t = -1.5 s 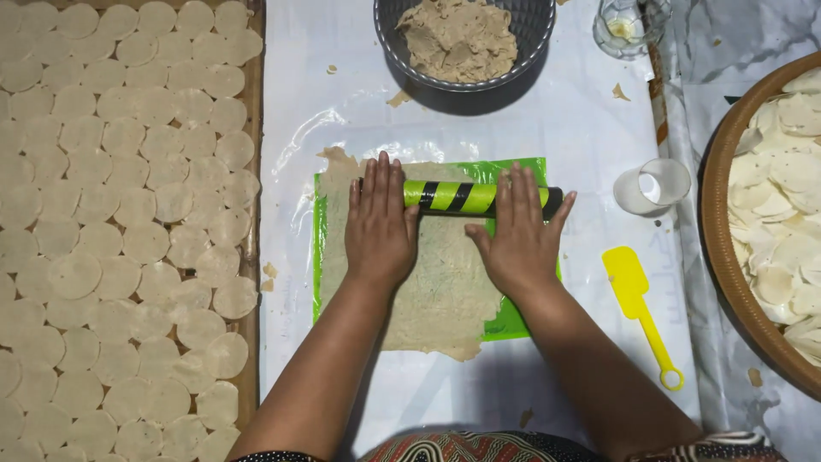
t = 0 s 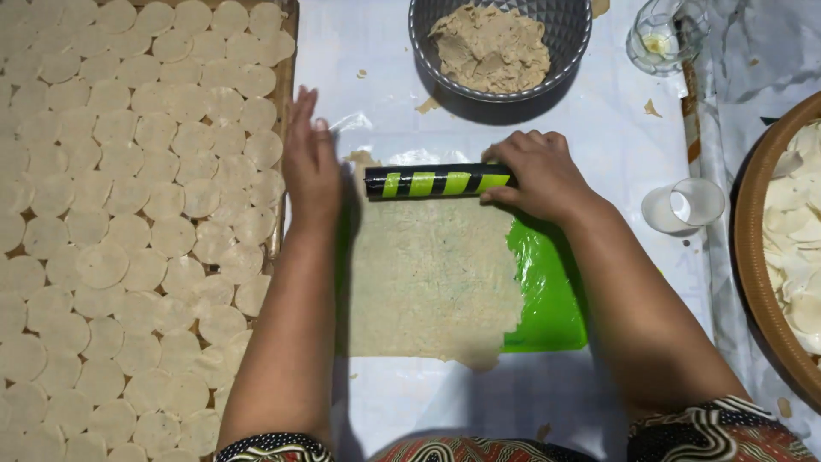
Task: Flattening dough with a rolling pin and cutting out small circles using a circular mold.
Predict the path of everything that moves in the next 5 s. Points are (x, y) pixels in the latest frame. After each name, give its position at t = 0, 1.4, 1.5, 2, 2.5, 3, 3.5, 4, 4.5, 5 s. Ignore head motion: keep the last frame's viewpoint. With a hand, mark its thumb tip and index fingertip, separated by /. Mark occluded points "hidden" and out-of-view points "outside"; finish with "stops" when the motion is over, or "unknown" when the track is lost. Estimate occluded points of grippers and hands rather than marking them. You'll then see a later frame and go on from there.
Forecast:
green and black striped rolling pin: (459, 181) (430, 223) (446, 261) (468, 294) (466, 349) (478, 326) (504, 357) (482, 248) (477, 262) (477, 262)
yellow plastic spatula: (669, 332) (669, 332) (669, 332) (669, 332) (669, 332) (669, 332) (669, 332) (661, 314) (507, 356) (435, 333)
left hand: (365, 152)/(349, 121) (366, 152)/(342, 112) (393, 183)/(367, 146) (421, 249)/(411, 209) (432, 340)/(415, 297) (432, 334)/(438, 299) (449, 367)/(448, 322) (429, 261)/(428, 226) (371, 381)/(381, 374) (408, 397)/(422, 382)
right hand: (506, 168)/(525, 131) (469, 243)/(473, 199) (486, 282)/(484, 239) (491, 249)/(500, 221) (491, 327)/(508, 284) (530, 327)/(522, 287) (531, 394)/(528, 350) (658, 340)/(669, 302) (483, 358)/(482, 352) (411, 338)/(415, 338)

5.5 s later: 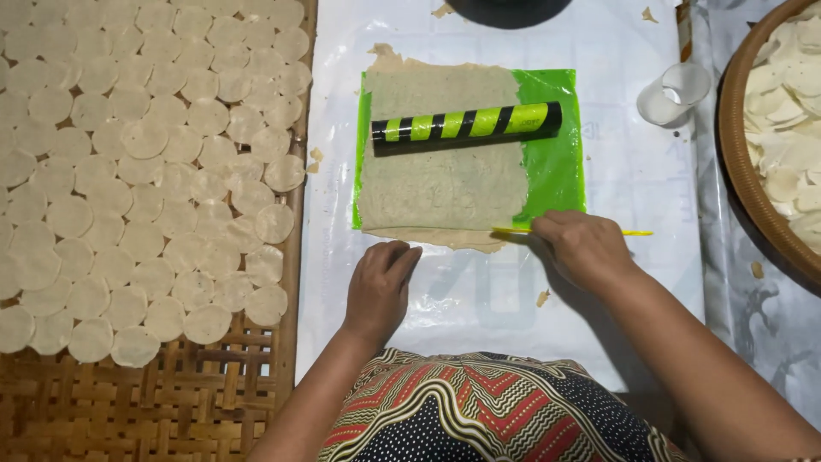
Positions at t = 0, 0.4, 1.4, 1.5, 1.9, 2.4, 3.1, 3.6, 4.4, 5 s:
green and black striped rolling pin: (466, 124) (466, 124) (466, 124) (466, 124) (466, 124) (466, 124) (478, 108) (600, 125) (504, 163) (502, 175)
yellow plastic spatula: (564, 232) (549, 278) (482, 269) (493, 269) (536, 264) (660, 217) (653, 197) stops
trimmed strip of dough: (436, 237) (436, 237) (412, 234) (403, 237) (407, 235) (395, 245) (425, 221) (523, 203) (520, 178) (518, 158)
left hand: (408, 265)/(420, 251) (447, 266)/(445, 248) (405, 246)/(399, 231) (395, 241)/(380, 223) (416, 237)/(405, 237) (382, 252)/(377, 242) (423, 227)/(422, 211) (509, 209)/(518, 194) (464, 128)/(457, 104) (467, 152)/(458, 121)
right hand: (543, 229)/(538, 236) (539, 272)/(541, 288) (478, 269)/(480, 270) (492, 265)/(492, 270) (528, 263)/(532, 266) (644, 209)/(666, 185) (522, 148)/(528, 105) (616, 196)/(646, 154) (527, 149)/(539, 138) (526, 175)/(552, 146)

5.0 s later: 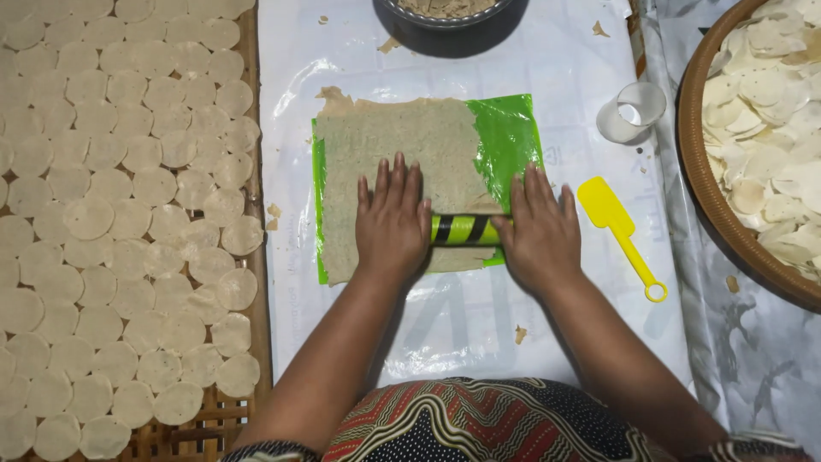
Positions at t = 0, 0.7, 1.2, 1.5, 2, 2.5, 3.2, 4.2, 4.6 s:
green and black striped rolling pin: (464, 230) (475, 258) (462, 188) (460, 180) (465, 214) (458, 154) (462, 106) (361, 164) (377, 104)
yellow plastic spatula: (621, 236) (621, 236) (621, 236) (621, 236) (621, 236) (621, 236) hidden (608, 83) outside
left hand: (429, 200)/(415, 166) (411, 270)/(425, 231) (420, 156)/(406, 127) (416, 139)/(402, 108) (427, 214)/(411, 172) (399, 98)/(380, 56) (432, 82)/(400, 52) (375, 177)/(335, 157) outside
right hand: (492, 215)/(515, 179) (520, 277)/(513, 242) (489, 153)/(509, 131) (481, 140)/(504, 116) (479, 228)/(507, 180) (512, 84)/(519, 66) (521, 16)/(515, 38) (601, 99)/(607, 109) outside

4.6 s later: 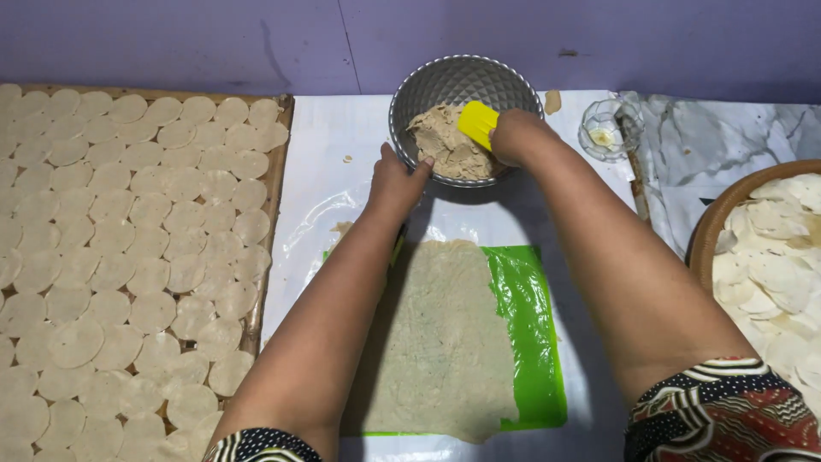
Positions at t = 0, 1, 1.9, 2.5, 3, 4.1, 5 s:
green and black striped rolling pin: (396, 246) (396, 246) (396, 246) (379, 300) (445, 329) (504, 314) (509, 365)
yellow plastic spatula: (500, 136) (463, 154) (538, 349) (579, 352) (606, 425) stops
small lump of dough: hidden (419, 125) (534, 302) (507, 300) (507, 300) (507, 300) (518, 309)
left hand: (433, 161)/(389, 147) (427, 172)/(389, 148) (431, 357)/(437, 332) (392, 331)/(364, 303) (435, 361)/(433, 319) (487, 301)/(470, 267) (481, 373)/(494, 346)
right hand: (492, 134)/(506, 138) (448, 137)/(454, 147) (537, 358)/(516, 320) (579, 358)/(553, 320) (612, 394)/(618, 375) (536, 298)/(555, 267) (521, 305)/(517, 277)

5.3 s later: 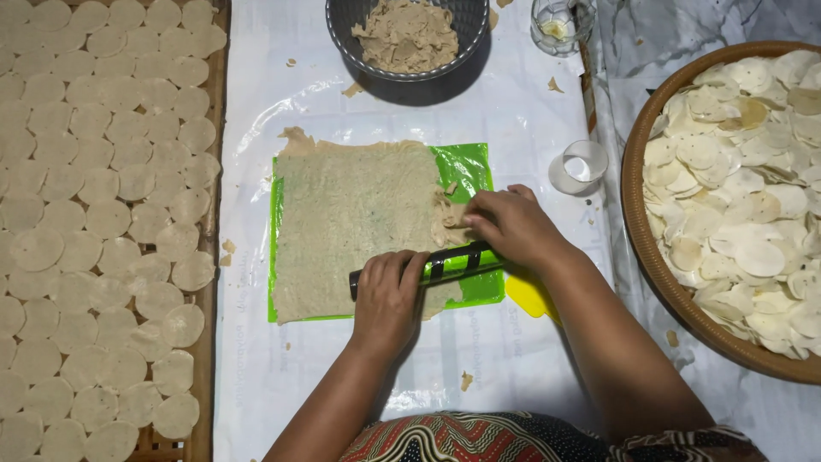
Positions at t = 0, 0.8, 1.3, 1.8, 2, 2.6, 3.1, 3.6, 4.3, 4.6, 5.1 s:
green and black striped rolling pin: (444, 266) (441, 214) (444, 207) (453, 214) (451, 235) (451, 287) (459, 238) (467, 241) (466, 272) (465, 267) (470, 322)
yellow plastic spatula: (534, 302) (534, 302) (534, 302) (534, 302) (534, 302) (575, 337) (589, 289) (590, 280) stops
left hand: (415, 277)/(429, 249) (425, 195)/(408, 164) (426, 192)/(411, 160) (417, 162)/(400, 125) (411, 210)/(400, 172) (400, 303)/(409, 272) (419, 261)/(418, 225) (423, 211)/(411, 172) (432, 275)/(417, 242) (426, 221)/(406, 189) (437, 334)/(425, 291)
right hand: (468, 221)/(468, 217) (491, 180)/(502, 157) (492, 180)/(501, 156) (490, 156)/(493, 130) (484, 203)/(496, 174) (535, 308)/(558, 279) (577, 250)/(593, 232) (497, 200)/(505, 171) (500, 261)/(514, 228) (501, 204)/(511, 176) (501, 316)/(509, 272)

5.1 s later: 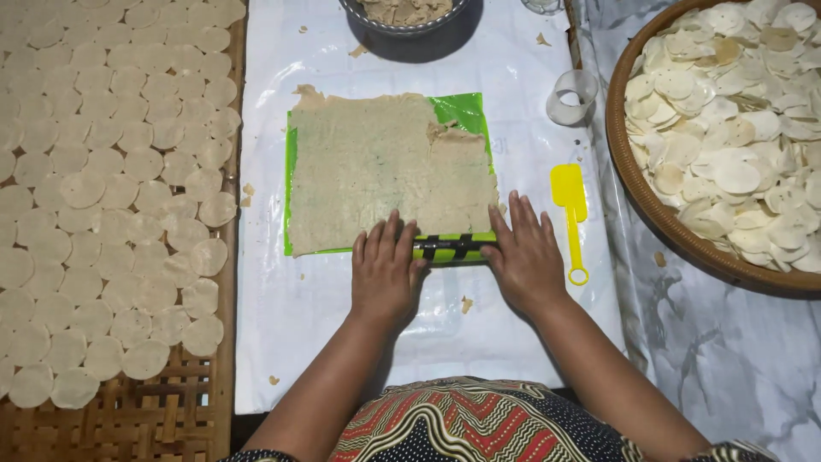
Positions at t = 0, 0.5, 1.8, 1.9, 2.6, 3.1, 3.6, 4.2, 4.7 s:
green and black striped rolling pin: (454, 249) (453, 224) (443, 190) (442, 183) (430, 168) (427, 129) (426, 130) (429, 95) (417, 89)
left hand: (423, 262)/(413, 224) (419, 240)/(419, 200) (402, 209)/(398, 173) (403, 187)/(395, 154) (390, 150)/(379, 120) (397, 116)/(380, 99) (388, 154)/(380, 116) (372, 69)/(356, 39) (355, 79)/(344, 47)
right hand: (483, 244)/(492, 207) (486, 244)/(496, 204) (473, 210)/(485, 174) (462, 196)/(486, 164) (444, 171)/(477, 129) (461, 92)/(474, 93) (462, 150)/(460, 112) (450, 28)/(467, 14) (465, 117)/(462, 76)

